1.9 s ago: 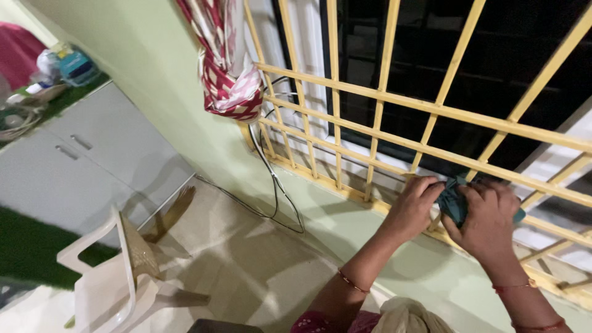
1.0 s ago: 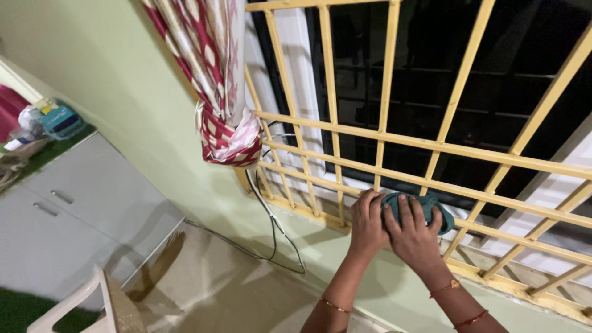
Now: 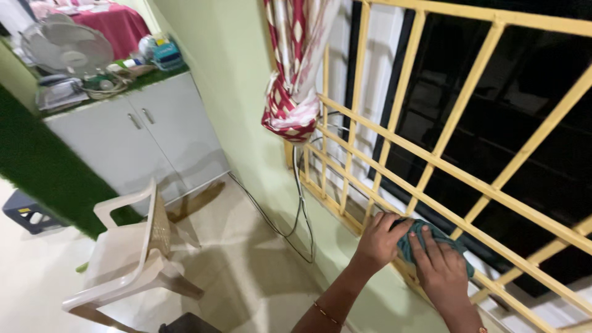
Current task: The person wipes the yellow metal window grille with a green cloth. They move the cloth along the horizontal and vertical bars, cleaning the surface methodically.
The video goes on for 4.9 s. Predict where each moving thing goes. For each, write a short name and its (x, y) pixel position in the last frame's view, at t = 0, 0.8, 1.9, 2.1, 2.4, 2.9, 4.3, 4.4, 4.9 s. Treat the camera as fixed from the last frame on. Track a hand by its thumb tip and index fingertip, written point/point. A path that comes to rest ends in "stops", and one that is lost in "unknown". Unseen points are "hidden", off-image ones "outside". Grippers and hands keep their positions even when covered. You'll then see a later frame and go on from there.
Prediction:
green cloth: (427, 240) (328, 175) (356, 168) (393, 87) (399, 64) (411, 104) (402, 55) (399, 80) outside
knotted red and cream curtain: (296, 69) (296, 69) (296, 69) (296, 69) (281, 8) (289, 4) (306, 5) (301, 2) outside
left hand: (394, 237)/(410, 221) (310, 190)/(310, 164) (328, 184)/(322, 156) (348, 135)/(352, 112) (336, 60)/(324, 15) (334, 72)/(329, 28) (340, 81)/(340, 59) (338, 78)/(338, 52) (357, 27)/outside
right hand: (422, 257)/(414, 234) (317, 186)/(313, 166) (359, 188)/(359, 166) (387, 110)/(381, 88) (390, 89)/(385, 60) (391, 117)/(377, 94) (395, 86)/(375, 45) (405, 104)/(405, 87) (394, 9)/outside

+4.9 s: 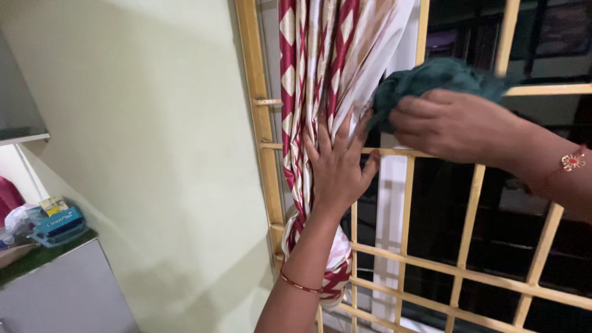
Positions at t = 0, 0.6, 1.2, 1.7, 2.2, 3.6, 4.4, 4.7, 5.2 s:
green cloth: (435, 85) (452, 115) (435, 69) (442, 27) (394, 68) (442, 177) (421, 208) (423, 213) (419, 294)
knotted red and cream curtain: (322, 111) (324, 107) (318, 110) (316, 111) (316, 109) (322, 155) (321, 156) (320, 162) (320, 178)
left hand: (379, 153)/(366, 117) (374, 152)/(365, 116) (371, 152)/(361, 117) (368, 152)/(359, 117) (359, 155)/(358, 119) (376, 214)/(378, 187) (360, 214)/(356, 202) (360, 213)/(355, 201) (383, 276)/(374, 227)
right hand: (422, 137)/(393, 130) (430, 142)/(381, 145) (407, 134)/(381, 125) (393, 123)/(383, 112) (407, 93)/(401, 47) (456, 228)/(444, 198) (421, 220)/(421, 217) (425, 237)/(425, 233) (431, 312)/(423, 278)

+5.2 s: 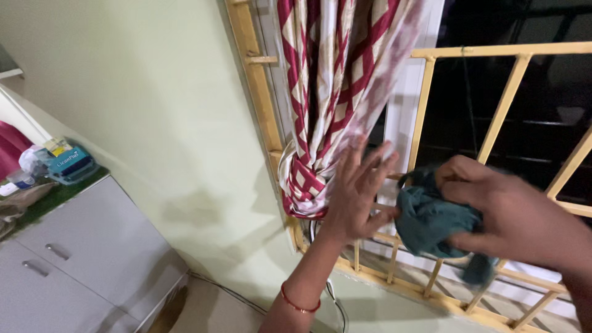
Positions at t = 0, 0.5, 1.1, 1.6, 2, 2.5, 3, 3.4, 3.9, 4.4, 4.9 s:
green cloth: (437, 220) (408, 251) (415, 216) (407, 247) (382, 241) (417, 252) (414, 255) (416, 249) (427, 311) (434, 246) (445, 253)
knotted red and cream curtain: (331, 102) (350, 130) stops
left hand: (401, 206)/(394, 155) (385, 232)/(397, 223) (389, 240)/(375, 216) (382, 245)/(379, 236) (382, 254)/(374, 237) (383, 254)/(389, 246) (388, 269)/(384, 258) (382, 270)/(381, 264) (417, 295)/(424, 293) (425, 265)/(412, 244) (422, 249)/(433, 253)
right hand: (448, 237)/(442, 205) (416, 282)/(401, 271) (401, 231)/(411, 211) (399, 256)/(395, 239) (395, 249)/(389, 247) (401, 258)/(405, 239) (402, 265)/(418, 250) (400, 260)/(408, 244) (424, 328)/(438, 302) (441, 253)/(443, 247) (445, 267)/(449, 249)

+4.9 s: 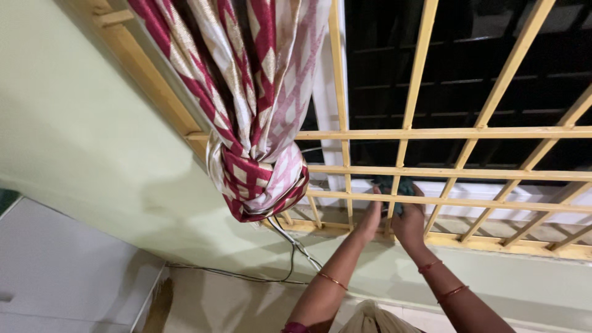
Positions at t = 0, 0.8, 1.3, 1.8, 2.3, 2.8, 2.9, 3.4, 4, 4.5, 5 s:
green cloth: (396, 190) (416, 242) (414, 194) (469, 193) (443, 230) (477, 195) (482, 191) (493, 195) (523, 184) (538, 177) (544, 165)
left hand: (375, 190)/(387, 190) (377, 228)/(387, 234) (420, 213)/(408, 190) (432, 177)/(453, 179) (409, 210)/(421, 216) (460, 215)/(458, 194) (460, 203)/(463, 184) (477, 185)/(472, 184) (496, 183)/(503, 173) (501, 176)/(508, 167) (497, 179)/(497, 179)
right hand: (396, 204)/(398, 187) (425, 254)/(434, 243) (421, 191)/(414, 188) (454, 192)/(462, 190) (437, 242)/(446, 230) (455, 217)/(453, 208) (454, 201)/(456, 191) (472, 200)/(458, 198) (466, 190)/(459, 200) (476, 187)/(476, 190) outside

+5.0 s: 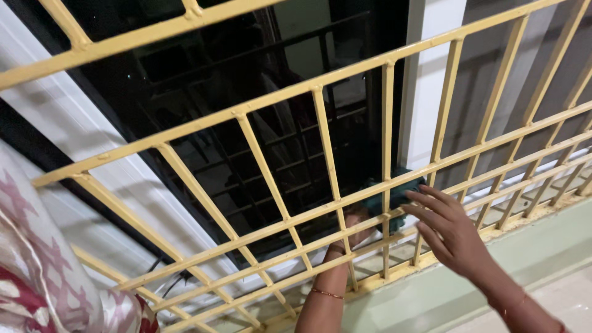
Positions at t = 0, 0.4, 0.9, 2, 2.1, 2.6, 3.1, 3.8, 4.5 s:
green cloth: (393, 194) (382, 191) (385, 182) (395, 159) (407, 160) (428, 117) (425, 65) (441, 2) outside
left hand: (371, 217)/(371, 217) (364, 208)/(364, 206) (359, 202)/(368, 195) (375, 165)/(389, 167) (384, 166)/(386, 163) (361, 150)/(407, 139) (377, 175)/(386, 174) (458, 110)/(451, 67) (458, 19)/(431, 25)
right hand: (418, 224)/(408, 210) (403, 216)/(394, 205) (409, 207)/(405, 193) (407, 211)/(402, 178) (412, 237)/(405, 197) (419, 165)/(392, 144) (413, 106)/(388, 78) (447, 62)/(441, 27) (515, 10)/outside

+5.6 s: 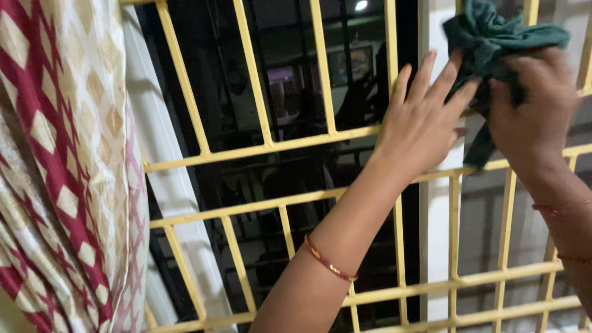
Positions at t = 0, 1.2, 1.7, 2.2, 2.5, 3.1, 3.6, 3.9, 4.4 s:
green cloth: (495, 46) (481, 101) (547, 124) (485, 318) (516, 257) (496, 280) (461, 235) (494, 258) outside
left hand: (456, 132)/(468, 84) (464, 142)/(485, 85) (479, 161)/(510, 136) outside/(469, 292) (482, 305)/(451, 251) (466, 267)/(427, 231) (474, 282)/(434, 250) (477, 291)/(458, 268) outside
right hand: (493, 85)/(500, 71) (482, 106)/(490, 107) (521, 149)/(521, 132) outside/(496, 317) (510, 256)/(523, 246) (488, 290)/(472, 280) (473, 242)/(465, 223) (484, 273)/(482, 261) (465, 282)/(457, 267)

